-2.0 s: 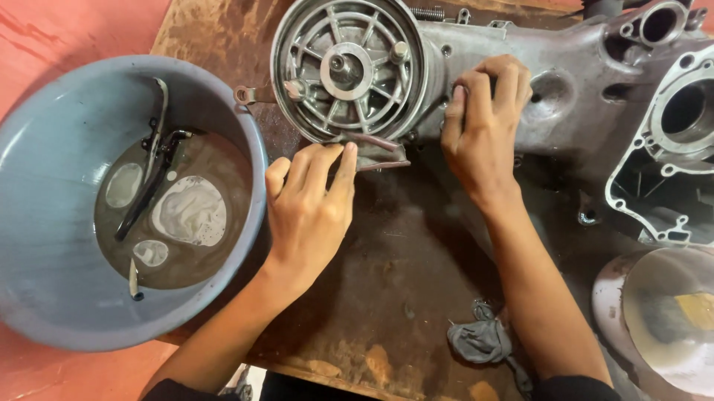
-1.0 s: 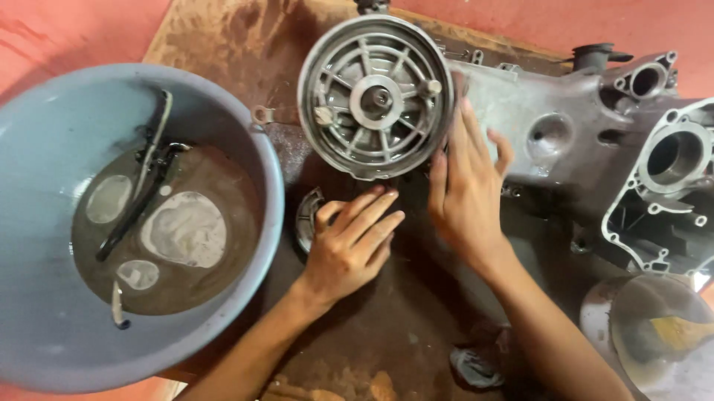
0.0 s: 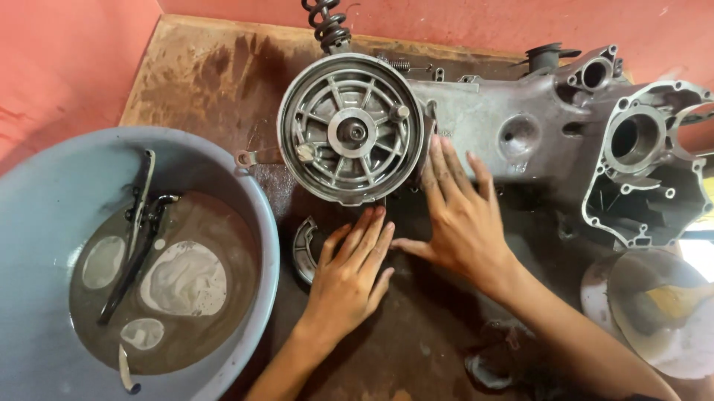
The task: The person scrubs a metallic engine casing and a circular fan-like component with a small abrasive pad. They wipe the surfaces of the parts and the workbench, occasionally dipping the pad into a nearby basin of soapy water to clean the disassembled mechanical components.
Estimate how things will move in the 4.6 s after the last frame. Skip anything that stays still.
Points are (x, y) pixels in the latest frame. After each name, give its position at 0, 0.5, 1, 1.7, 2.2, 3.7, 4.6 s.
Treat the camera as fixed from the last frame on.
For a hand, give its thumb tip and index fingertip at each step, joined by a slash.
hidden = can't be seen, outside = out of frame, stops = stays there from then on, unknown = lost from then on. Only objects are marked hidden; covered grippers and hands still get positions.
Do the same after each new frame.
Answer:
folded dark abrasive pad: (433, 128) (451, 132) (457, 122) (515, 151) (514, 139) (490, 177) (488, 161)
left hand: (389, 271)/(388, 223) (389, 279)/(389, 228) (395, 284)/(385, 224) (401, 292)/(388, 230) (401, 302)/(403, 262) (400, 292)/(403, 263) (390, 266)/(392, 256)
right hand: (395, 245)/(430, 151) (382, 249)/(449, 148) (389, 235)/(452, 122) (424, 228)/(496, 170) (454, 177)/(541, 112) (465, 239)/(477, 185) (462, 219)/(472, 169)

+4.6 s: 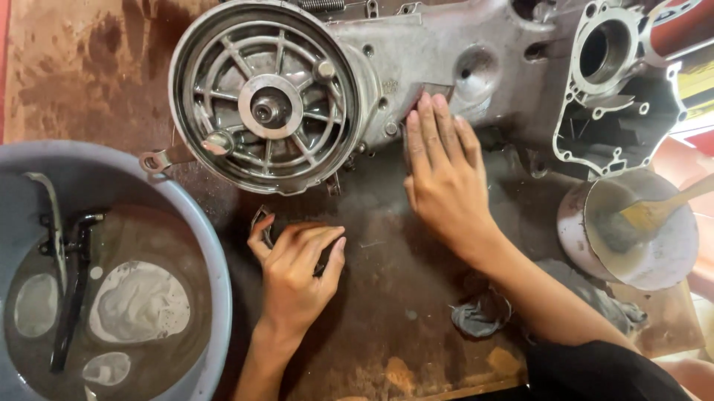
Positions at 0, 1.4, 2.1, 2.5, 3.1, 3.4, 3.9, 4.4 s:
folded dark abrasive pad: (433, 98) (351, 165) (347, 200) (357, 201) (376, 236) (388, 212) (449, 144) (439, 162)
left hand: (340, 242)/(339, 232) (333, 246)/(316, 196) (341, 250)/(313, 196) (337, 248)/(310, 202) (360, 249)/(357, 235) (377, 218)/(378, 209) (439, 134)/(429, 151) (434, 162)/(428, 153)
right hand: (415, 172)/(416, 112) (354, 219)/(333, 177) (362, 209)/(338, 191) (373, 203)/(358, 200) (383, 211)/(393, 208) (483, 87)/(476, 96) unknown

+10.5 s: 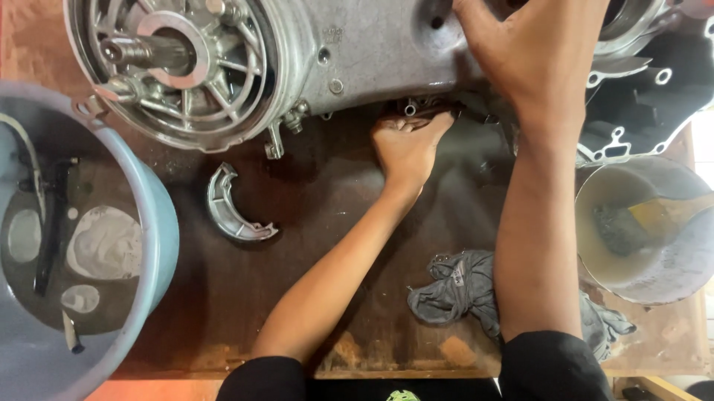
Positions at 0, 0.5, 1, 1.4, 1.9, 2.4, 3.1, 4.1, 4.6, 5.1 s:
folded dark abrasive pad: (430, 114) (427, 110) (429, 106) (429, 111) (426, 99) (371, 120) (393, 121) (390, 111) (359, 148) (323, 116)
left hand: (448, 113)/(438, 109) (437, 110)/(440, 113) (438, 106)/(427, 98) (427, 115)/(426, 112) (427, 108)/(423, 107) (380, 130)/(376, 120) (401, 133)/(383, 119) (397, 114)/(397, 105) (367, 159)/(363, 152) (328, 122)/(304, 108)

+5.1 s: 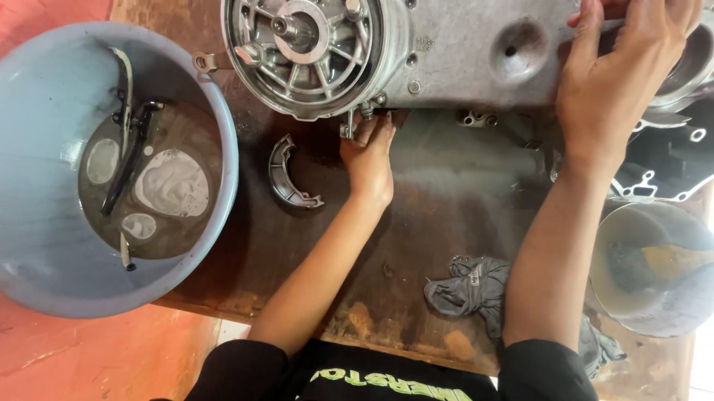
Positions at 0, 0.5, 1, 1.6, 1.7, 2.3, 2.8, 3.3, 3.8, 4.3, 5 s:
folded dark abrasive pad: (385, 117) (388, 119) (389, 149) (413, 109) (420, 106) (414, 117) (409, 122) (405, 116) (343, 128) (226, 30) (253, 91)
left hand: (389, 123)/(370, 107) (400, 123)/(376, 107) (393, 163)/(374, 150) (491, 148)/(409, 113) (490, 152)/(405, 110) (438, 179)/(402, 127) (384, 146)/(395, 124) (382, 130)/(392, 114) (302, 157)/(289, 148) (249, 99)/(223, 67) (273, 139)/(257, 103)
right hand: (595, 33)/(592, 37) (595, 24)/(588, 41) (595, 29)/(591, 31) (586, 30)/(598, 33) (586, 27)/(596, 31) (582, 22)/(594, 14) (576, 22)/(586, 19) (571, 26)/(584, 28) (586, 23)/(593, 25) (585, 24)/(597, 20) (593, 24)/(598, 24)

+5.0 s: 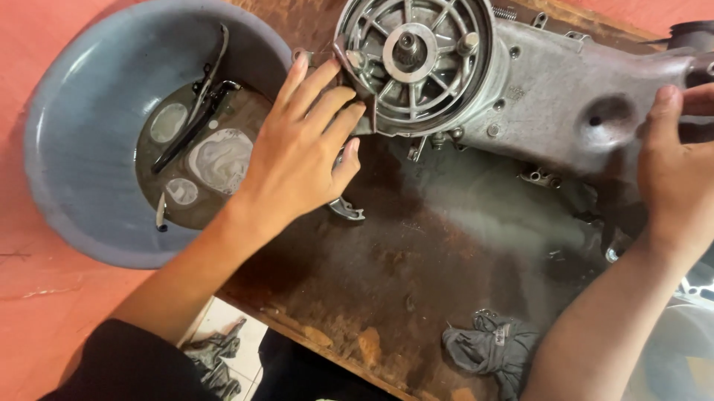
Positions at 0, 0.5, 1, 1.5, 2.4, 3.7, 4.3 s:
folded dark abrasive pad: (357, 95) (352, 86) (387, 124) (344, 58) (415, 130) (418, 124) (410, 142)
left hand: (358, 140)/(356, 106) (334, 99)/(347, 89) (372, 165)/(366, 121) (338, 113)/(339, 83) (389, 180)/(410, 131) (379, 144)/(404, 124) (375, 145)/(390, 136)
right hand: (663, 125)/(667, 127) (662, 130)/(665, 130) (662, 126)/(665, 127) (657, 130)/(664, 127) (656, 125)/(666, 128) (653, 120)/(669, 120) (472, 153)/(496, 122)

